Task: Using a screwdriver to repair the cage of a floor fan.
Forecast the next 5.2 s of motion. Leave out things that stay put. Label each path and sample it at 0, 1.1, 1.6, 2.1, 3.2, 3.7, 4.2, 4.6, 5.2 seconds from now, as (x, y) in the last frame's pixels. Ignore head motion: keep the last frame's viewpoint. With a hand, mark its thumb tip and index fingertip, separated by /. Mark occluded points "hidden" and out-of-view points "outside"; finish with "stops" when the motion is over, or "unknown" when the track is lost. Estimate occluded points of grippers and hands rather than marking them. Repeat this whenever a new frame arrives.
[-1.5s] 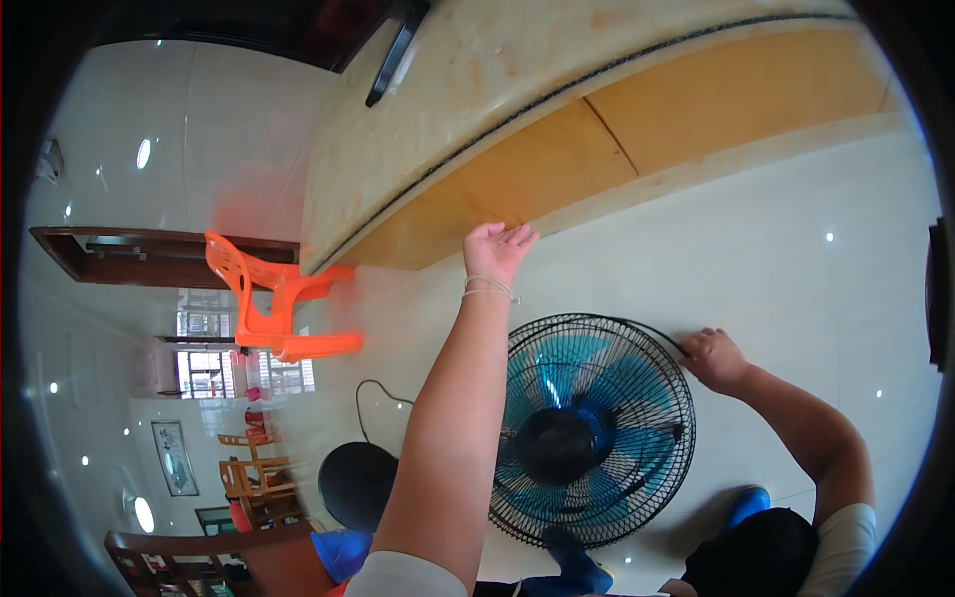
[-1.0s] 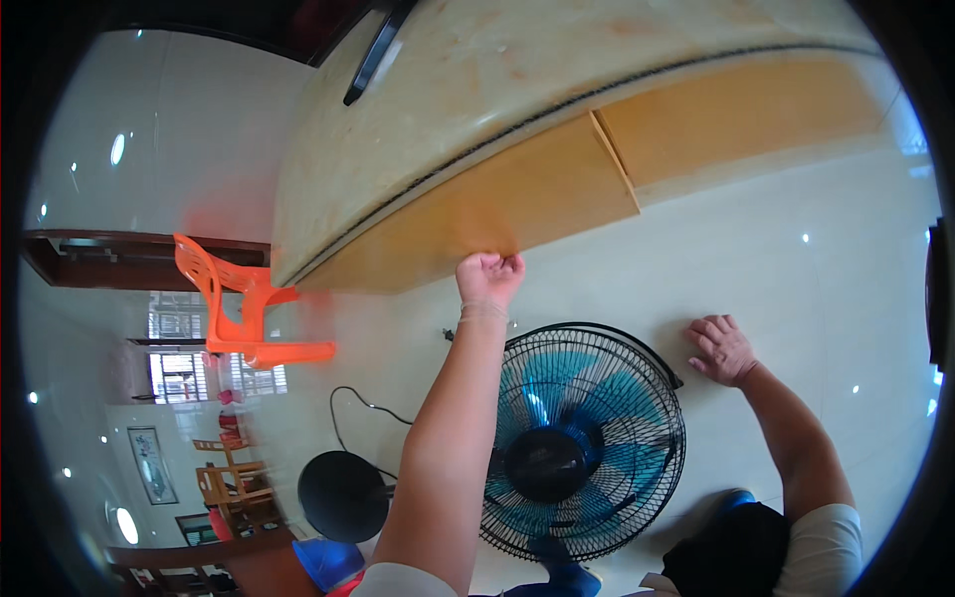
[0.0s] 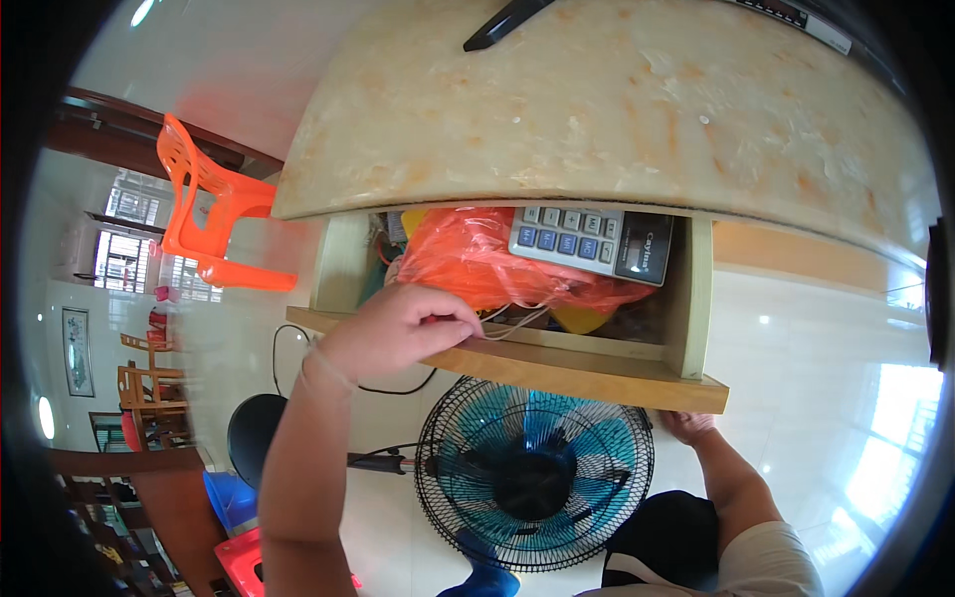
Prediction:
red plastic bag: (485, 261) (501, 254) (493, 251) (472, 250) hidden (464, 219) (501, 227) (535, 221) (535, 221)
calculator: (589, 242) (589, 242) (589, 242) (589, 242) (592, 226) (633, 231) stops
yellow tape roll: (582, 316) (582, 316) (582, 316) (582, 316) (535, 254) (574, 293) stops
left hand: (465, 331)/(472, 331) (420, 261)/(429, 222) (462, 322)/(486, 308) (488, 330)/(483, 295) (495, 216)/(485, 220) (490, 208)/(468, 204) (478, 277)/(484, 240) (394, 296)/(400, 292) (430, 281)/(429, 287)
right hand: (659, 417)/(662, 390) (666, 418)/(666, 392) (669, 415)/(670, 393) (663, 410)/(662, 392) (663, 416)/(662, 395) (661, 414)/(662, 393) (659, 415)/(658, 394) (677, 412)/(679, 388) (643, 184)/(605, 76)

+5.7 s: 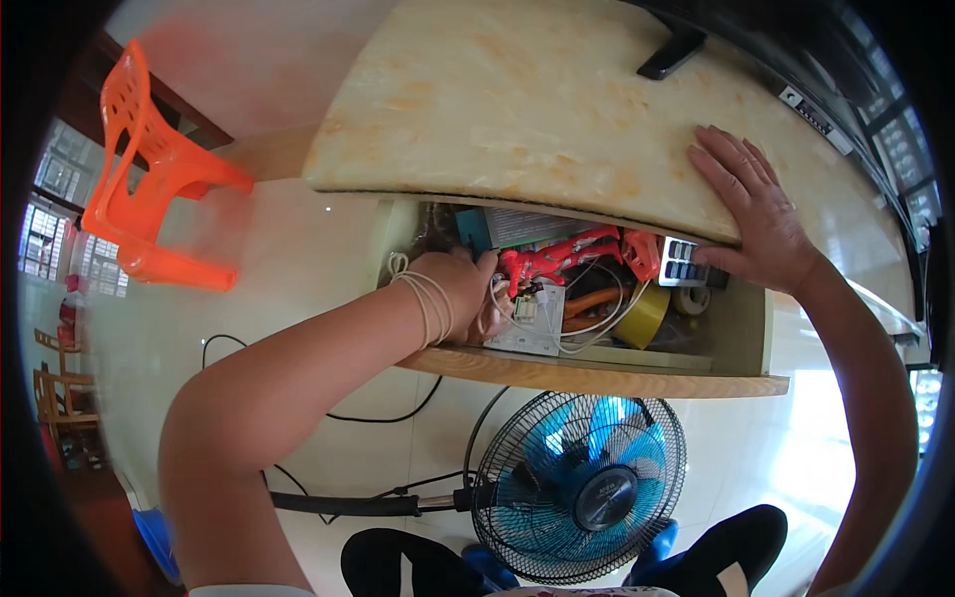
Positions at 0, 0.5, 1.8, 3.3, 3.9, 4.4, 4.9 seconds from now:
white socket plate: (528, 318) (528, 318) (538, 290) hidden (543, 255) (550, 251) (534, 216)
light blue box: (473, 228) (473, 228) (473, 228) (473, 228) (507, 284) hidden hidden
left hand: (467, 329)/(474, 266) (581, 249)/(575, 251) (538, 274)/(527, 215) (513, 226)/(520, 195) (496, 261)/(527, 217) (496, 266)/(545, 244) (487, 212)/(505, 172)
right hand: (709, 246)/(694, 150) (710, 253)/(701, 154) (711, 261)/(706, 159) (700, 255)/(702, 149) (690, 255)/(702, 142) (696, 256)/(702, 141) (703, 251)/(707, 144)

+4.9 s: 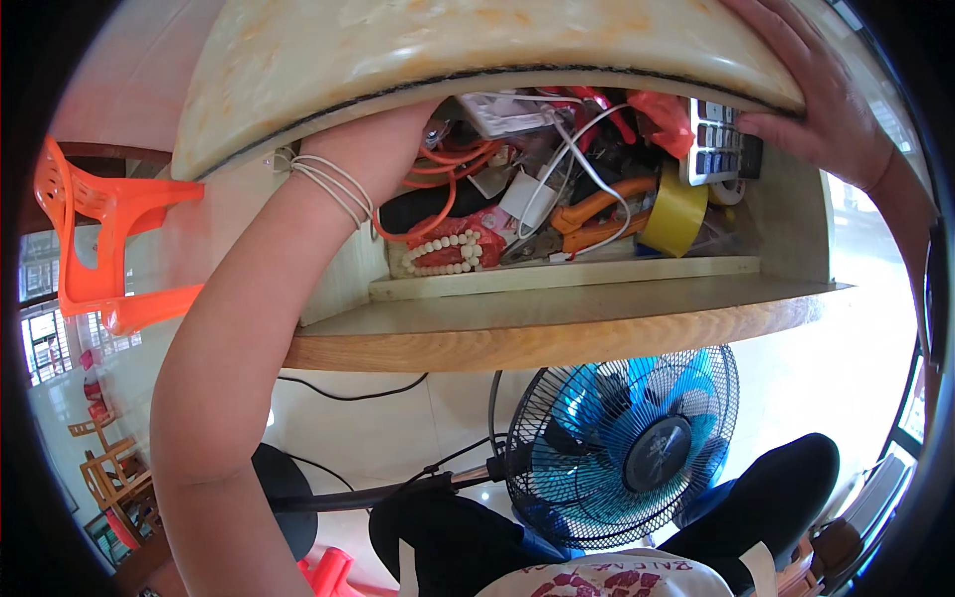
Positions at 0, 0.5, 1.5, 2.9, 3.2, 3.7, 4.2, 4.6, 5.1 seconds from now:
white socket plate: (507, 113) (491, 124) hidden (439, 236) stops
left hand: (445, 124)/(455, 70) (435, 139)/(451, 72) (522, 191)/(590, 166) (517, 210)/(541, 182) (514, 197)/(540, 176) (515, 149)/(523, 150) (493, 152)/(509, 152) (485, 170)/(502, 162) (570, 217)/(615, 178)
right hand: (746, 128)/outside (737, 134)/outside (735, 119)/outside (738, 117)/outside stops

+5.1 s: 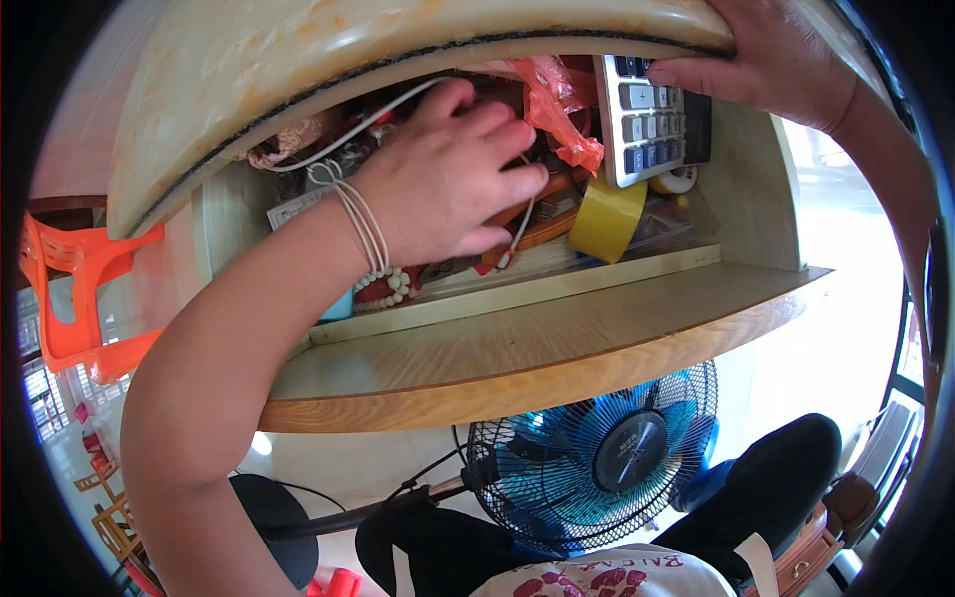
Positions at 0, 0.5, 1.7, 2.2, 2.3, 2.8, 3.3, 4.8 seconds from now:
orange-handled pliers: (537, 221) (544, 218) (500, 155) (478, 193) (483, 197) (498, 185) (511, 174) (511, 174)
left hand: (488, 225)/(529, 176) (482, 274)/(518, 266) (433, 192)/(495, 176) (446, 220)/(538, 180) (443, 219)/(530, 188) (475, 239)/(496, 232) (328, 233)/(329, 143) (641, 247)/(662, 237)
right hand: (653, 78)/outside (642, 69)/outside (648, 63)/outside (640, 60)/outside (640, 61)/outside (643, 66)/outside (657, 45)/outside unknown

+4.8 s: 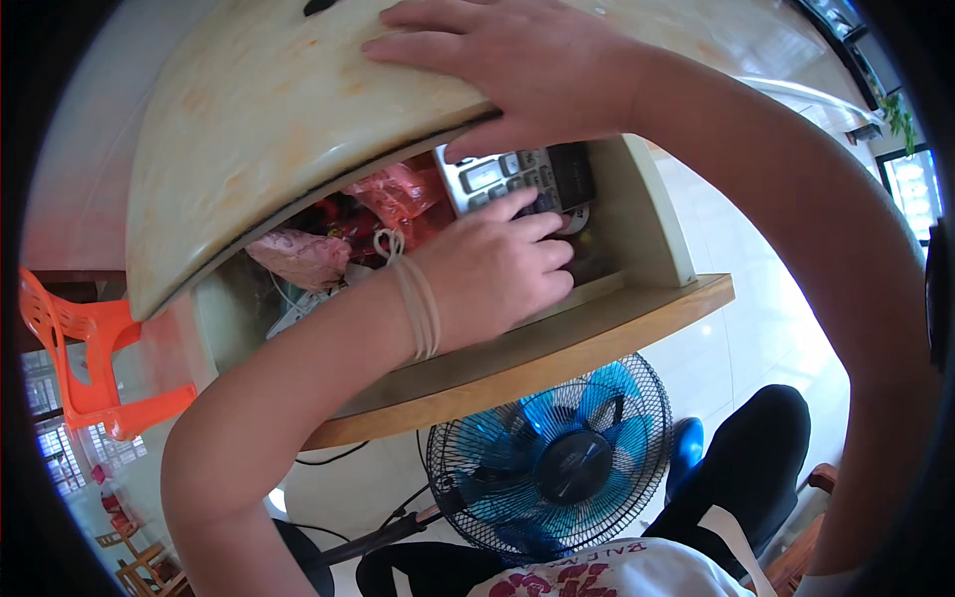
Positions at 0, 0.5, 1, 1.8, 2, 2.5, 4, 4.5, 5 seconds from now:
calculator: (507, 179) (425, 180) (361, 185) (391, 187) (391, 187) (391, 187) hidden hidden hidden
yellow tape roll: hidden (422, 231) (422, 252) stops
left hand: (532, 292)/(558, 277) (382, 250)/(379, 239) (340, 265)/(347, 246) (518, 213)/(524, 138) (496, 205)/(505, 140) (472, 135)/(460, 111) (382, 171)/(368, 159) (397, 159)/(380, 147) (419, 155)/(414, 137)

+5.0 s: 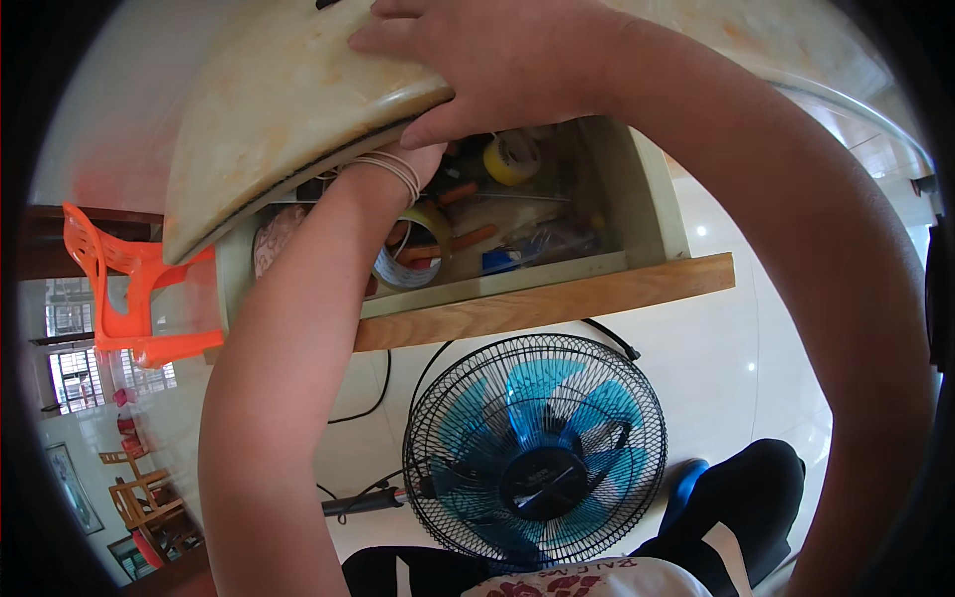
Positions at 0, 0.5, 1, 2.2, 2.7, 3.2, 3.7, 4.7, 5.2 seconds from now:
wooden drawer with tools and clutter: (463, 257) (463, 257) (463, 257) (528, 233) (538, 177) (550, 143) stops
wooden drawer with packets and twine: hidden hidden hidden (790, 135) (790, 135) (755, 147) (745, 222) (723, 262) (723, 262)
left hand: (442, 142)/(442, 123) (427, 139)/(437, 103) (435, 138)/(446, 123) (484, 289)/(441, 101) (419, 189)/(390, 61) (394, 158)/(376, 53) (379, 161)/(358, 57) (748, 276)/(780, 256) (712, 225)/(745, 155)
right hand: (422, 126)/(386, 30) (413, 128)/(372, 49) (420, 131)/(369, 32) (366, 69)/(364, 24) (737, 154)/(708, 151) (750, 181)/(710, 160) (749, 280)/(727, 263) (714, 305)/(720, 291) (728, 290)/(732, 278)

